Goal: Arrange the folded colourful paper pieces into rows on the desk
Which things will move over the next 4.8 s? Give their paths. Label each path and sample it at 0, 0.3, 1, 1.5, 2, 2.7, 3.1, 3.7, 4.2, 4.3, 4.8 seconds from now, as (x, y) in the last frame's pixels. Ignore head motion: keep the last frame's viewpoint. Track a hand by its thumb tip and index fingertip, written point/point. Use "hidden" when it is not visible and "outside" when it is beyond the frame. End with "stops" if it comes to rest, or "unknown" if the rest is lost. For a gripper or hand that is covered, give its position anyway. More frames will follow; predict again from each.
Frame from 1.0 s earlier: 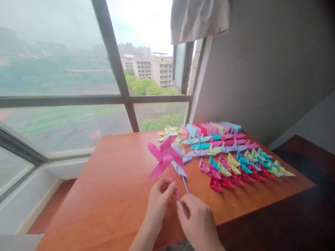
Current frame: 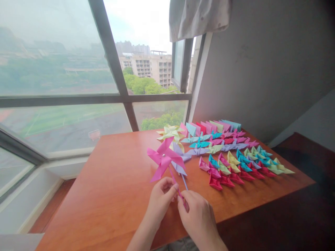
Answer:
pink paper pinwheel: (165, 158) (167, 158) (176, 150) stops
left hand: (181, 184)/(177, 188) (181, 185)/(178, 189) (176, 190)/(176, 194) (155, 172)/(156, 172) (144, 162)/(144, 172) (144, 165)/(148, 167) (143, 167)/(150, 165) (143, 166)/(149, 164) (144, 166)/(149, 165) (144, 167)/(149, 165) (144, 167)/(148, 169)
right hand: (183, 198)/(180, 204) (183, 197)/(180, 203) (184, 178)/(182, 181) (152, 171)/(148, 175) (142, 156)/(139, 170) (140, 160)/(134, 174) (137, 163)/(133, 177) stops

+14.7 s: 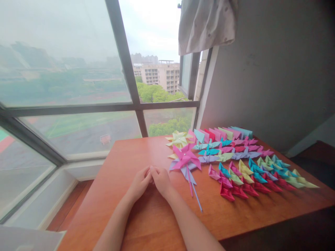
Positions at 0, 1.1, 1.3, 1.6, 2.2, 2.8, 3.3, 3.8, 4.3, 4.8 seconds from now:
pink paper pinwheel: (185, 157) (185, 157) (185, 157) (185, 157) (185, 157) (185, 157) (185, 157) (184, 158) (161, 143) (119, 139)
left hand: (155, 172)/(156, 177) (155, 172)/(154, 179) (155, 172)/(154, 179) (155, 172)/(154, 179) (155, 171)/(154, 179) (158, 176)/(160, 178) (159, 185)/(159, 187) (160, 181)/(162, 184) (167, 179)/(168, 183) (130, 158)/(128, 164)
right hand: (151, 167)/(147, 178) (150, 167)/(147, 178) (151, 167)/(148, 179) (151, 166)/(147, 179) (151, 167)/(147, 179) (153, 174)/(148, 180) (191, 174)/(194, 179) (191, 175)/(192, 181) (165, 167)/(165, 169) (181, 157)/(179, 158)

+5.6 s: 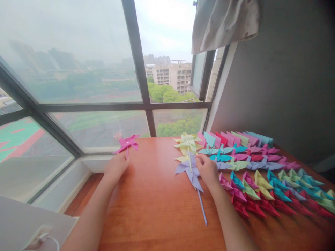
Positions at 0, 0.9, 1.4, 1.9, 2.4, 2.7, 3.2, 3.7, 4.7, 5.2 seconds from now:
pale green paper pinwheel: (187, 144) (184, 144) (169, 138) (156, 133) (142, 133) (144, 142) stops
lavender paper pinwheel: (191, 169) (191, 169) (191, 169) (191, 169) (191, 169) (191, 169) (191, 169) (192, 168) (121, 157) (118, 164)
left hand: (129, 158)/(128, 163) (179, 166)/(180, 171) (180, 159)/(181, 163) (164, 153)/(165, 157) (146, 150)/(143, 156) (150, 154)/(150, 156) (155, 155)/(154, 156) (168, 189)/(170, 189) (149, 207)/(152, 209) (152, 209)/(152, 216)
right hand: (198, 159)/(195, 158) (193, 166)/(193, 168) (185, 165)/(185, 166) (181, 167)/(179, 166) (182, 167)/(178, 166) (181, 168)/(178, 166) (185, 164)/(182, 163) (204, 206)/(205, 210) (146, 183)/(146, 183) (181, 174)/(185, 173)

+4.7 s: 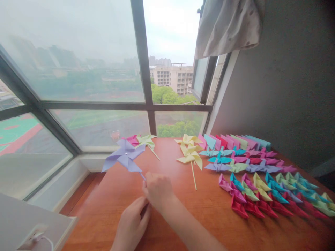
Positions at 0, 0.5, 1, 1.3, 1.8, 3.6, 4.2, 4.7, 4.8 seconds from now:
lavender paper pinwheel: (125, 155) (121, 163) stops
yellow paper pinwheel: (191, 155) (191, 155) (186, 154) (165, 153) (113, 190) stops
yellow paper pinwheel: (188, 142) (188, 142) (188, 142) (188, 142) (188, 142) (164, 139) (166, 137) (156, 141) (156, 141)
left hand: (151, 206)/(154, 208) (154, 207)/(154, 215) (155, 204)/(155, 211) (155, 206)/(155, 213) (162, 220)/(159, 230) (162, 215)/(160, 225) stops
right hand: (148, 182)/(148, 182) (182, 174)/(186, 173) (195, 179)/(195, 181) (179, 182)/(178, 183) (168, 172)/(169, 173) (167, 158)/(168, 157) (170, 157)/(170, 158) (169, 166)/(168, 166) (173, 171)/(172, 171)

